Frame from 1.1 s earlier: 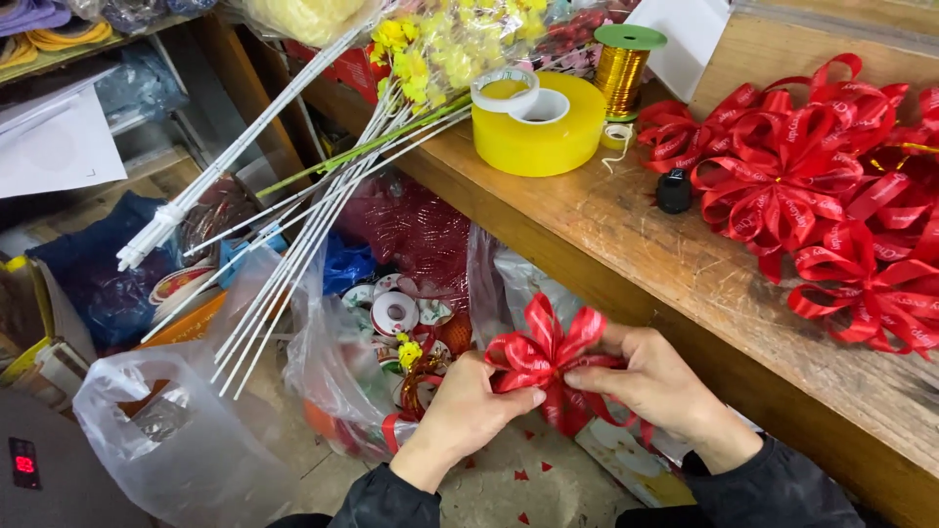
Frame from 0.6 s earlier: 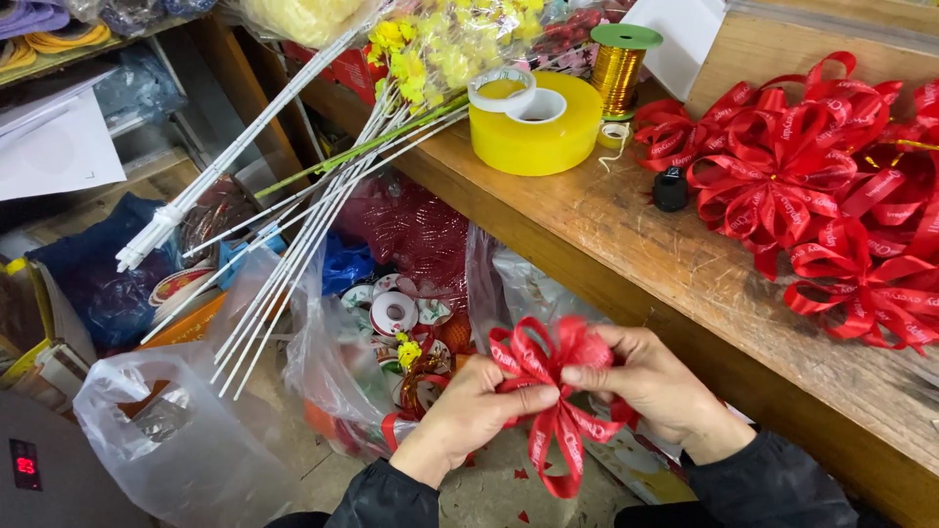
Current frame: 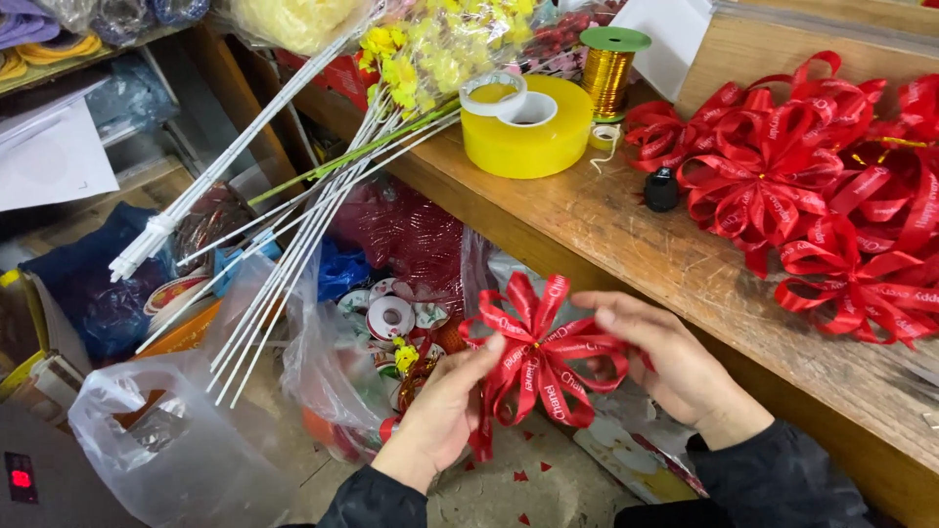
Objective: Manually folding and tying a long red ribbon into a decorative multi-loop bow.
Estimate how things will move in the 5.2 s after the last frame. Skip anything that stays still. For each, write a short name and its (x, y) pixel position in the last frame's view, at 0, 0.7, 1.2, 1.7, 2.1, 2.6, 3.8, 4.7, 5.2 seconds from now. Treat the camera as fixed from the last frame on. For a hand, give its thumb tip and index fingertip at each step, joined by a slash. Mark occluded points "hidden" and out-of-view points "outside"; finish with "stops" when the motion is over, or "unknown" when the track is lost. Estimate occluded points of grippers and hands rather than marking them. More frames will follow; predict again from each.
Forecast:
red ribbon bow: (537, 348) (477, 299) (466, 291) (463, 306) (546, 382) (545, 375) (394, 345) (434, 335) (418, 341)
red-handled scissors: hidden hidden hidden (568, 331) hidden hidden hidden hidden (694, 346)
left hand: (502, 340)/(523, 352) (434, 300)/(486, 309) (429, 289)/(464, 293) (448, 317)/(454, 297) (534, 391)/(514, 405) (538, 367)/(543, 372) (403, 345)/(403, 302) (441, 356)/(436, 299) (435, 361)/(423, 287)

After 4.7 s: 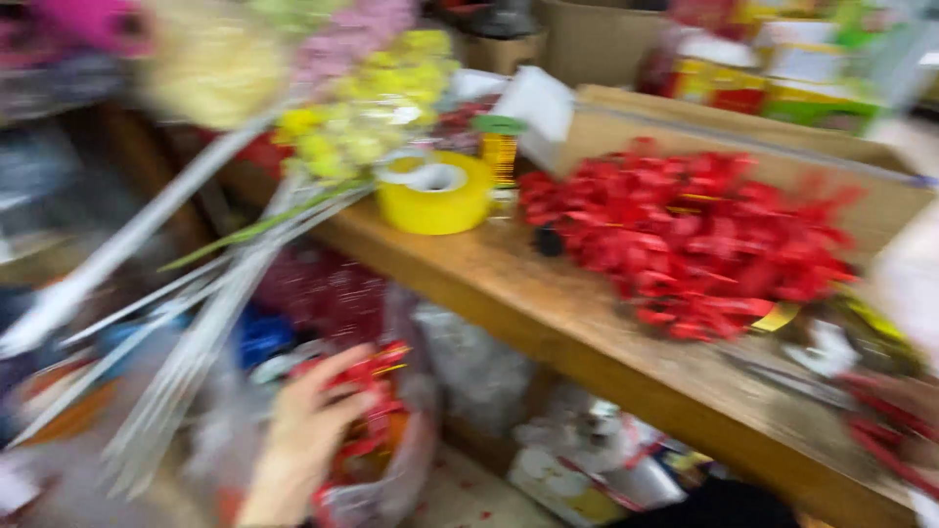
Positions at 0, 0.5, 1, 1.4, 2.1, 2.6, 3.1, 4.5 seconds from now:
red ribbon bow: (370, 384) (356, 388) (339, 381) (352, 376) (360, 376) (366, 379) (292, 359) (331, 373)
red-handled scissors: hidden (597, 368) (448, 438) (444, 438) (446, 438) (449, 440) (441, 454) (437, 428)
left hand: (378, 403)/(369, 350) (374, 405)/(358, 337) (368, 405)/(345, 332) (387, 407)/(366, 330) (394, 404)/(367, 329) (393, 404)/(367, 330) (301, 362)/(304, 319) (360, 372)/(347, 326)
right hand: (871, 438)/(818, 373) (608, 414)/(583, 393) (474, 463)/(446, 450) (468, 469)/(443, 457) (469, 459)/(450, 486) (469, 454)/(452, 480) (485, 445)/(455, 470) (457, 428)/(442, 491)

